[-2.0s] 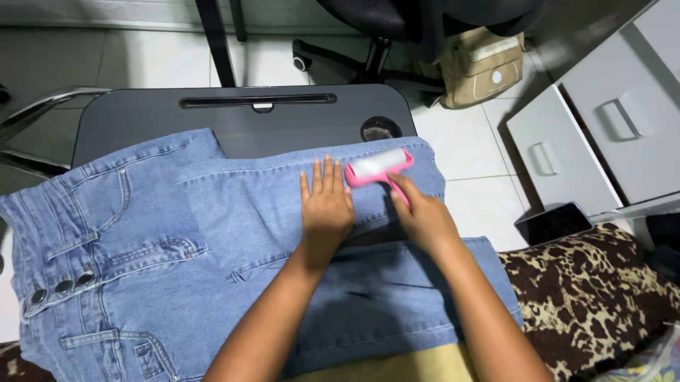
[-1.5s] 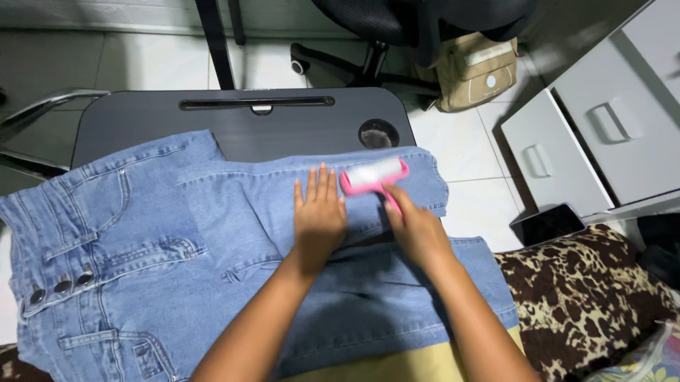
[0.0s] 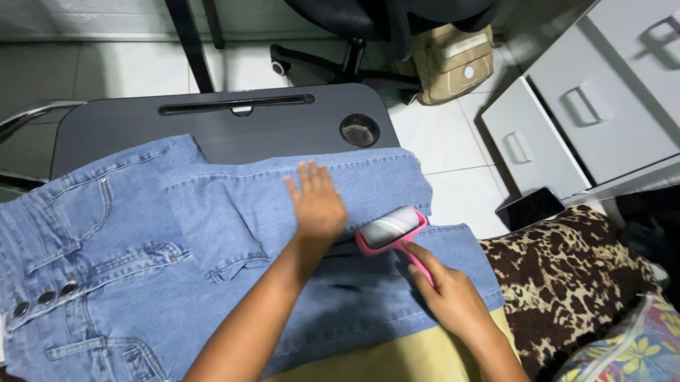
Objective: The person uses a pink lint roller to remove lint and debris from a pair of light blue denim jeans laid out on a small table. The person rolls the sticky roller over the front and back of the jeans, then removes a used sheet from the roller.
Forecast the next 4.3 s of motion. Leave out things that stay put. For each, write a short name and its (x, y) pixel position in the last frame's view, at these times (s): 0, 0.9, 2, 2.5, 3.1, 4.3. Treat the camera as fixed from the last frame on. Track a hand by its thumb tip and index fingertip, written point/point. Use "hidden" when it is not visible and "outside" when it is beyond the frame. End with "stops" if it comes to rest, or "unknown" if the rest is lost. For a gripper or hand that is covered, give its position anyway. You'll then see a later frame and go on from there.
pink lint roller: (392, 230) (372, 179) (363, 172) (355, 161) (398, 214) (413, 212)
left hand: (337, 195)/(321, 167) (334, 196)/(319, 167) (331, 196)/(318, 168) (330, 195)/(316, 167) (321, 199)/(307, 170) (364, 206)/(347, 174)
right hand: (413, 273)/(409, 243) (386, 212)/(385, 189) (377, 202)/(375, 180) (367, 192)/(366, 169) (418, 250)/(410, 221) (428, 244)/(423, 221)

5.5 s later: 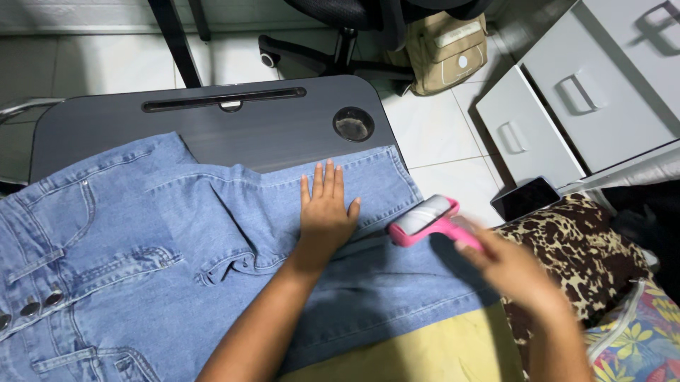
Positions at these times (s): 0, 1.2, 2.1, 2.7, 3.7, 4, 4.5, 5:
pink lint roller: (424, 221) (369, 178) (337, 174) (370, 165) (349, 206) (388, 192) (416, 174) (370, 192)
left hand: (357, 200)/(335, 167) (327, 203)/(306, 173) (325, 202)/(306, 171) unknown
right hand: (458, 245)/(452, 216) (374, 172)/(377, 167) (354, 162)/(348, 155) (390, 152)/(403, 148) (367, 195)/(394, 175) (408, 185)/(433, 167) (428, 172)/(463, 155) (388, 186)/(412, 166)

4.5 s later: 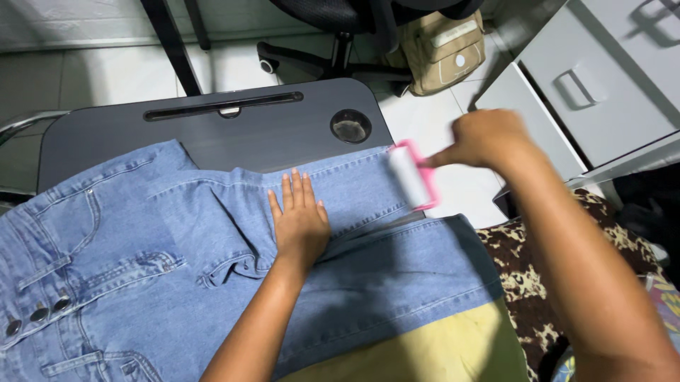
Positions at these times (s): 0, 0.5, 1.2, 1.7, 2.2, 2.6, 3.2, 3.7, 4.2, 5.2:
pink lint roller: (412, 175) (368, 194) (409, 185) (393, 189) (407, 185) (404, 185) (412, 183) (432, 177) (418, 180) (402, 185)
right hand: (424, 172)/(459, 154) (385, 188)/(409, 167) (427, 174)/(451, 159) (419, 177)/(441, 167) (424, 175)/(447, 169) (422, 175)/(447, 168) (434, 173)/(458, 173) (456, 166)/(479, 163) (438, 167)/(460, 156) (425, 172)/(445, 161)

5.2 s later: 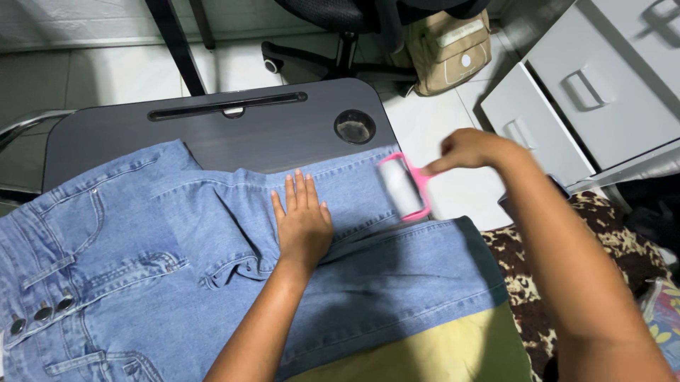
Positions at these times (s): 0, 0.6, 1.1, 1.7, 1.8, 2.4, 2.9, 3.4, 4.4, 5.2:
pink lint roller: (405, 187) (391, 193) (393, 193) (376, 197) (405, 191) (330, 185) (396, 163) (399, 163) (379, 169) (331, 184)
right hand: (428, 173)/(448, 162) (413, 181)/(435, 169) (408, 182)/(433, 168) (400, 186)/(421, 172) (425, 180)/(446, 167) (347, 174)/(367, 152) (413, 152)/(437, 140) (418, 154)/(441, 145) (391, 162)/(420, 147) (345, 176)/(369, 152)

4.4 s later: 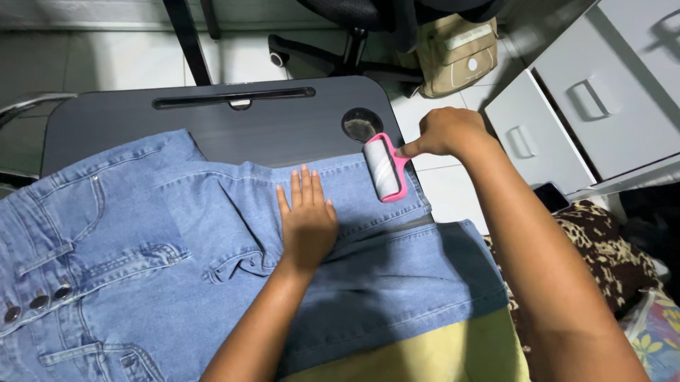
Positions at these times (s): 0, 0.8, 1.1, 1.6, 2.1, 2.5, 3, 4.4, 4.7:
pink lint roller: (386, 167) (337, 180) (373, 170) (421, 164) (369, 195) (409, 181) (411, 180) (412, 179) (405, 182)
right hand: (399, 161)/(428, 146) (352, 173)/(376, 149) (390, 163)/(419, 146) (427, 163)/(461, 139) (382, 185)/(409, 166) (424, 171)/(452, 155) (424, 171)/(454, 156) (423, 171)/(456, 155) (408, 177)/(444, 157)

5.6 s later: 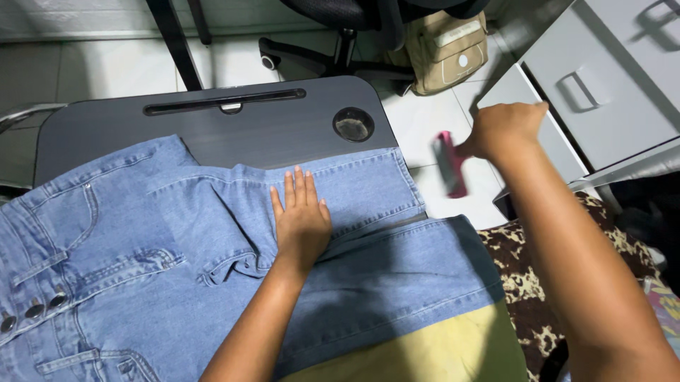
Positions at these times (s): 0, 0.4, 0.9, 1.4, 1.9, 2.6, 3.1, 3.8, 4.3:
pink lint roller: (450, 164) (365, 189) (401, 179) (408, 179) (380, 186) (379, 182) (346, 198) (344, 198) (403, 180)
right hand: (455, 153)/(485, 137) (385, 179)/(411, 162) (419, 168)/(446, 153) (422, 167)/(450, 154) (398, 175)/(425, 162) (398, 172)/(426, 157) (357, 186)/(382, 170) (358, 187)/(383, 166) (419, 168)/(446, 153)

